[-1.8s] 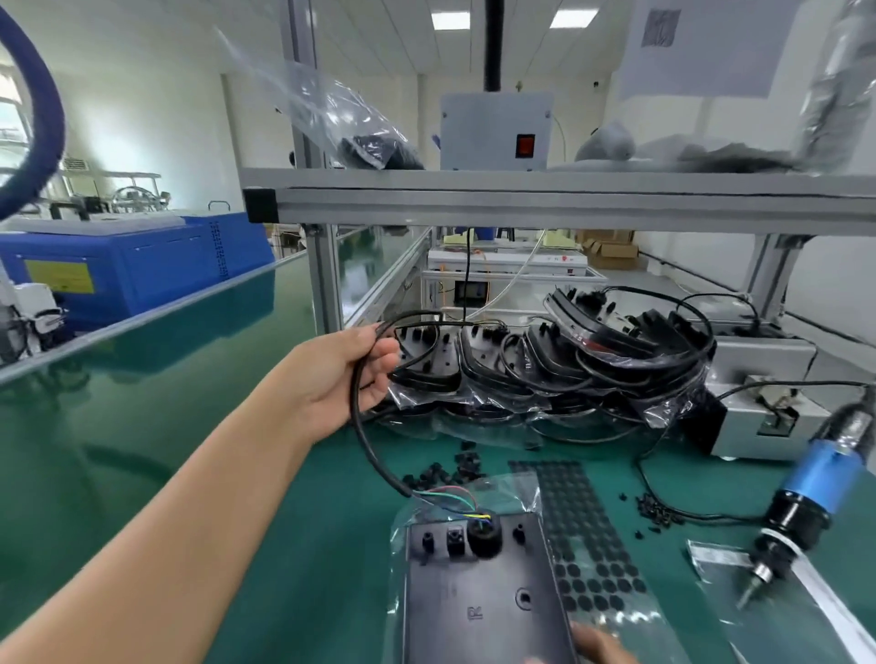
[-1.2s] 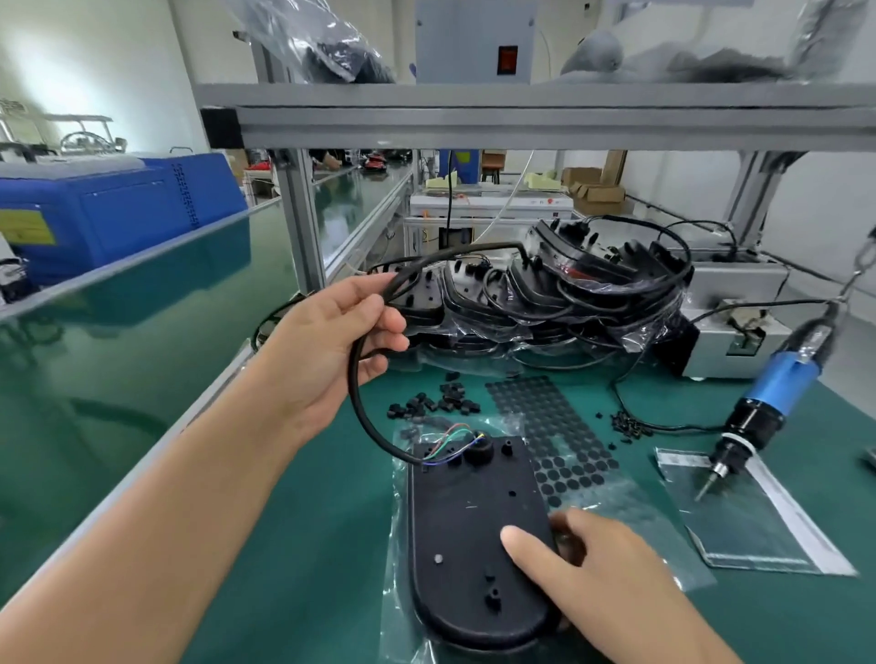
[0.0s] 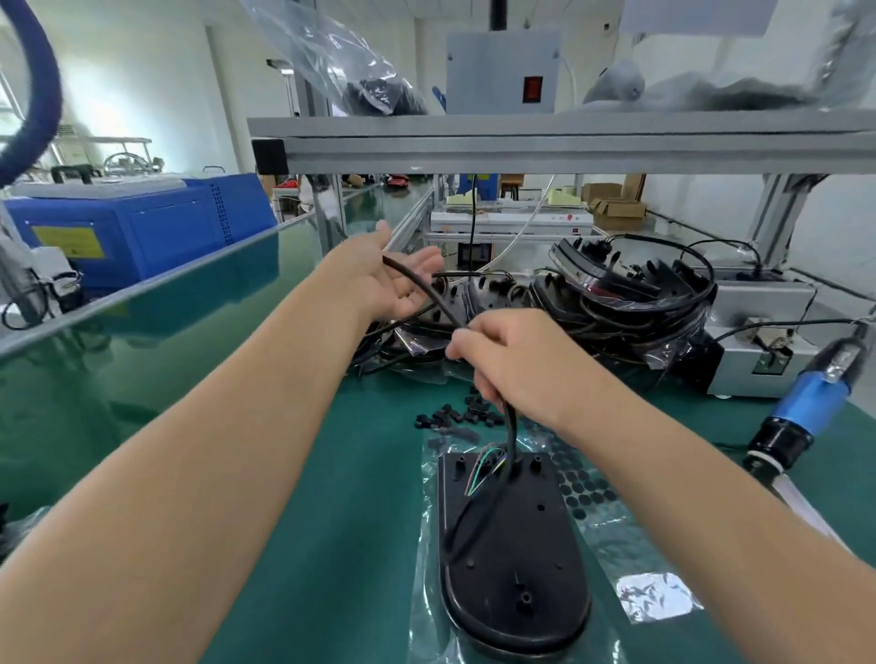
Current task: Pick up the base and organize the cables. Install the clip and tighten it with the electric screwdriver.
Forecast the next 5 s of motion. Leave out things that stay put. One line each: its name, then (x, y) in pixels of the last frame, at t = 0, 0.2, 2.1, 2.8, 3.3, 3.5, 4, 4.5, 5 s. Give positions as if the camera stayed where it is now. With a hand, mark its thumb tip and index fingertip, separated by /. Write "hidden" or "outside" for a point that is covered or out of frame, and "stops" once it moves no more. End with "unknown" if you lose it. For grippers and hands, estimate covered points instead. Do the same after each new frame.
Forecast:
black plastic base: (511, 550) (511, 550) (511, 550) (512, 537) (519, 562) (519, 561) (517, 575) (517, 577) (518, 582)
black cable: (441, 301) (433, 327) (289, 539) (343, 431) (368, 409) (372, 400) (335, 521) (351, 520) (302, 466)
small black cable clip: hidden hidden hidden hidden (448, 425) (458, 416) (468, 466) (484, 483) (494, 494)
left hand: (388, 227)/(422, 253) (347, 252)/(376, 263) (365, 407)/(342, 408) (471, 434)/(490, 425) (450, 422)/(460, 414) (454, 418)/(464, 410) (471, 457)/(476, 459) (481, 472)/(489, 475) (491, 490)/(493, 481)
right hand: (452, 337)/(456, 367) (464, 355)/(453, 387) (312, 603)/(347, 567) (521, 476)/(496, 444) (523, 506)/(503, 475) (512, 504)/(493, 485) (498, 488)/(503, 485) (497, 484)/(505, 483) (499, 480)/(504, 482)

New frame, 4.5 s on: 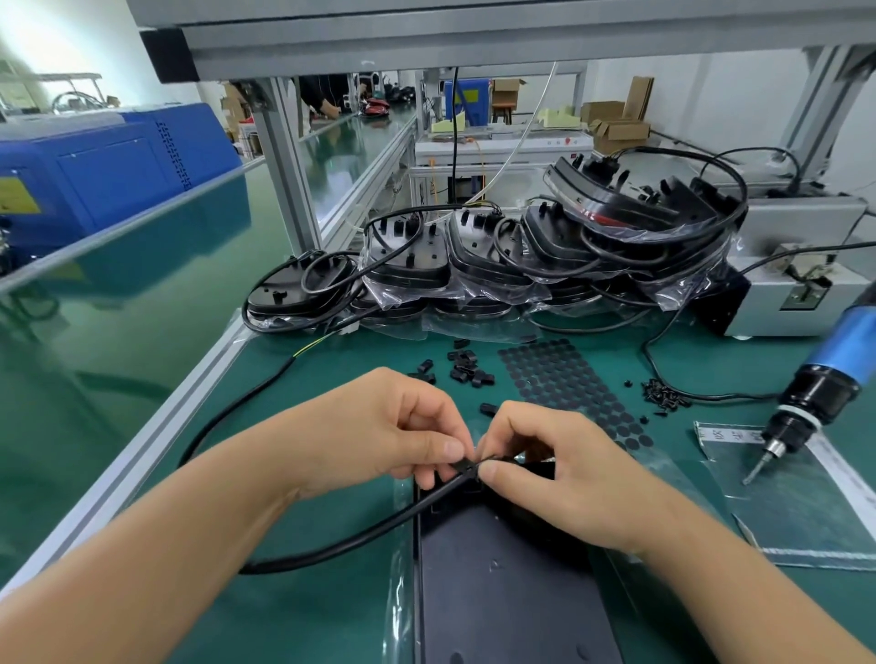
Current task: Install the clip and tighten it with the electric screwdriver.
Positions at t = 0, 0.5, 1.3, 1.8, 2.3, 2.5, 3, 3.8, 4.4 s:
black plastic base: (504, 582) (505, 587) (538, 564) (551, 566) (549, 574) (547, 574) (547, 555) stops
black cable: (260, 567) (176, 496) (349, 577) (220, 479) (190, 477) (193, 477) (241, 461) stops
small black cable clip: (464, 467) (477, 478) (549, 468) (517, 467) (498, 466) (499, 467) (507, 483) stops
blue electric screwdriver: (842, 356) (842, 356) (842, 356) (842, 356) (842, 356) (842, 356) (842, 356) (842, 356) (872, 294)
small black screw: hidden hidden hidden hidden hidden hidden hidden (658, 387) (659, 434)
left hand: (459, 454)/(468, 460) (471, 477)/(474, 466) (548, 456)/(555, 448) (508, 491)/(505, 468) (487, 470)/(479, 468) (497, 457)/(489, 465) (620, 351)/(623, 355) (660, 378)/(652, 380) (653, 423)/(654, 427)
right hand: (479, 467)/(489, 468) (482, 462)/(488, 465) (601, 364)/(596, 374) (527, 478)/(506, 445) (506, 455)/(492, 450) (507, 453)/(492, 449) (587, 389)/(573, 406) outside (863, 299)/(788, 302)

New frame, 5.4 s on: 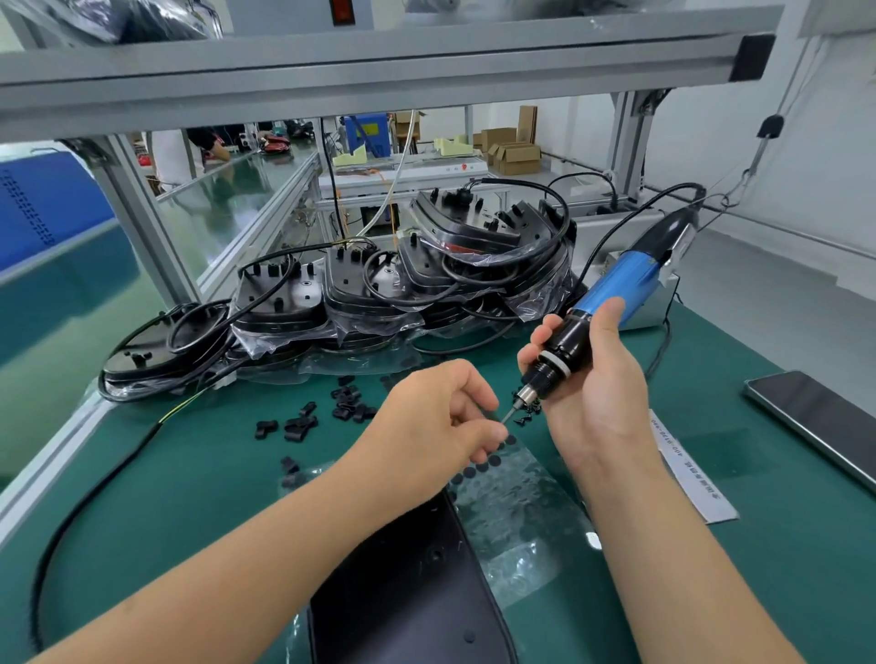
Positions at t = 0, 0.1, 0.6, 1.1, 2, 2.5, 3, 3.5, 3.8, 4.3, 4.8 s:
black cable: (41, 568) (41, 568) (41, 568) outside outside outside outside outside outside (137, 400) (137, 400)
small black cable clip: (362, 522) (362, 522) (362, 522) (354, 510) (351, 514) (346, 512) (343, 513) (351, 512) stops
blue electric screwdriver: (616, 292) (615, 294) (570, 295) (426, 261) (334, 311) (319, 301) (300, 300) (314, 328) (438, 248) (536, 233) (611, 222)
small black screw: (498, 426) (498, 427) (453, 452) (389, 478) (353, 506) (351, 506) (352, 503) (355, 512) (355, 515) hidden hidden
left hand: (499, 427)/(490, 410) (495, 428)/(491, 411) (342, 427)/(350, 444) (352, 499)/(350, 499) (349, 494)/(347, 502) (343, 498)/(343, 504) (338, 502)/(339, 506) (354, 503)/(342, 503) (348, 487)/(347, 490) (513, 397)/(518, 396) (520, 397)/(504, 401)
right hand: (608, 296)/(564, 305) (600, 297)/(556, 310) (550, 299)/(523, 289) (407, 287)/(392, 284) (308, 355)/(326, 323) (364, 270)/(291, 324) (346, 262)/(273, 340) (358, 305)/(281, 354) (468, 260)/(365, 286) unknown

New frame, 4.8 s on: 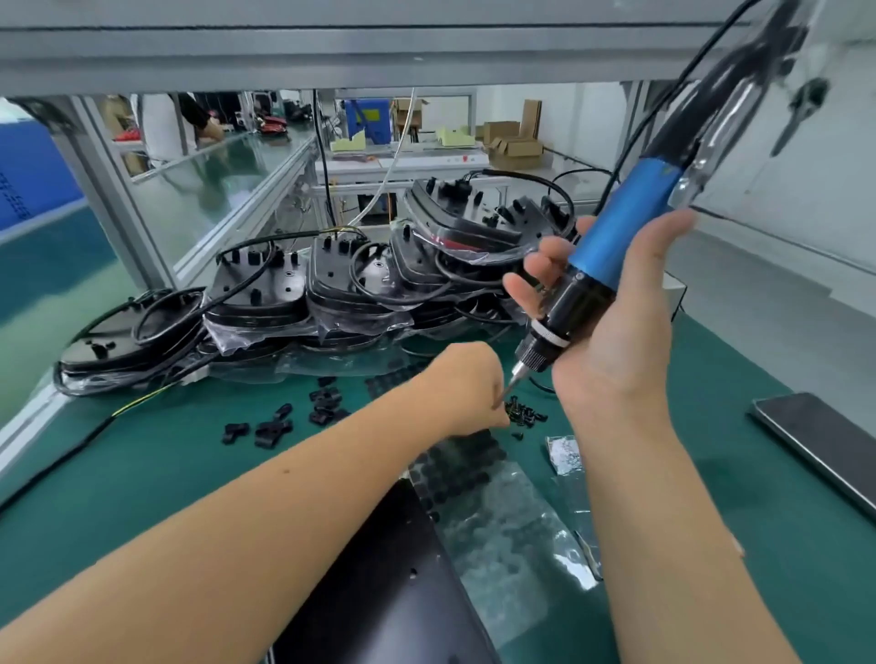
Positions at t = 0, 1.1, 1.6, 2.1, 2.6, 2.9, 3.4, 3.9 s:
blue electric screwdriver: (627, 223) (473, 272) (446, 284) (447, 285) (466, 280) (463, 276) (452, 274) (472, 285)
small black screw: (501, 405) (317, 473) (282, 483) (291, 471) (310, 452) (299, 453) (302, 465) (301, 493)
left hand: (513, 409)/(496, 412) (321, 478)/(338, 442) (268, 552)/(295, 488) (285, 515)/(307, 484) (311, 470)/(321, 448) (293, 466)/(314, 453) (298, 479)/(313, 456) (308, 497)/(312, 426)
right hand: (660, 218)/(573, 229) (480, 245)/(444, 234) (443, 253)/(420, 231) (439, 256)/(423, 236) (487, 240)/(440, 232) (480, 239)/(439, 226) (468, 239)/(425, 228) (449, 224)/(421, 225)

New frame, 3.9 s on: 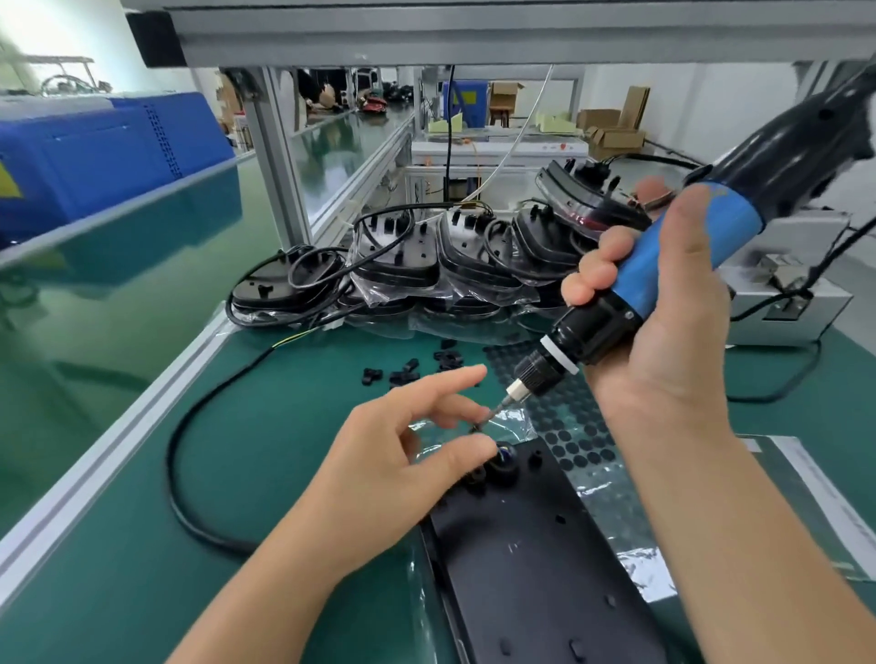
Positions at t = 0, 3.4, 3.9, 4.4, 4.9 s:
blue electric screwdriver: (677, 256) hidden hidden (499, 286) (510, 284)
small black screw: (476, 427) hidden hidden (476, 471) (477, 476)
left hand: (483, 432)/(488, 372) (470, 455)/(459, 456) (472, 457)/(455, 459) (473, 457)/(453, 459) (473, 463)/(462, 471)

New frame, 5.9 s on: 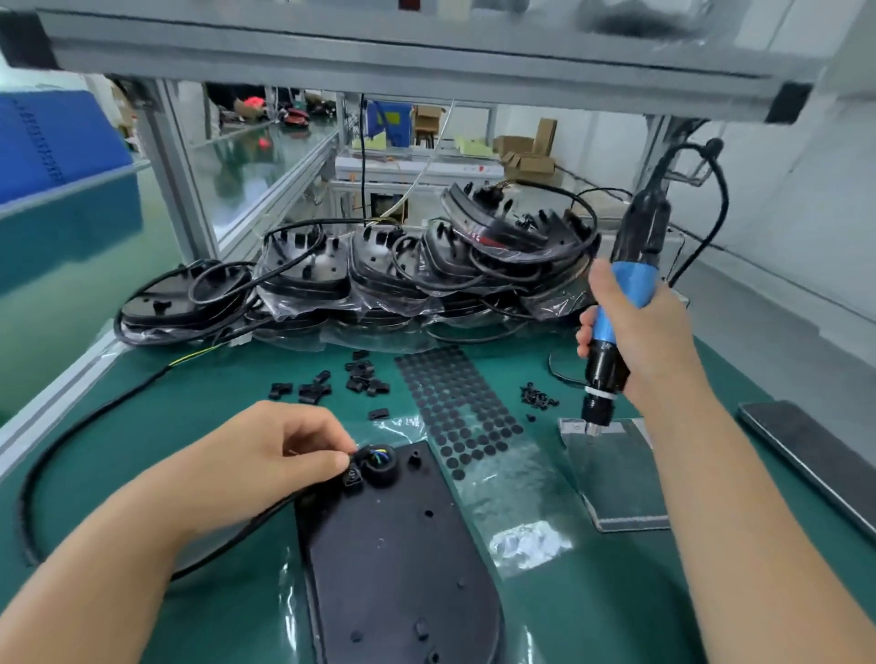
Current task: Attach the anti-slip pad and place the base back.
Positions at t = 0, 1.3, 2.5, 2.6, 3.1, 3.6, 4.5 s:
blue electric screwdriver: (627, 298) (653, 335) stops
clear sheet of black round pads: (468, 427) (477, 419) (479, 426) (478, 426) (480, 426) (481, 439) (446, 417)
black round anti-slip pad: hidden hidden hidden hidden (492, 410) (489, 411) (426, 503)
left hand: (351, 459)/(364, 458) (494, 433)/(486, 398) (488, 422)/(474, 409) (486, 420)/(473, 410) (489, 418)/(478, 407) (492, 417)/(471, 396) (392, 407)/(399, 421)
right hand: (593, 257)/(597, 276) (489, 429)/(488, 407) (493, 409)/(495, 410) (495, 408)/(496, 410) (494, 404)/(489, 395) (491, 405)/(492, 415) (417, 496)/(422, 513)

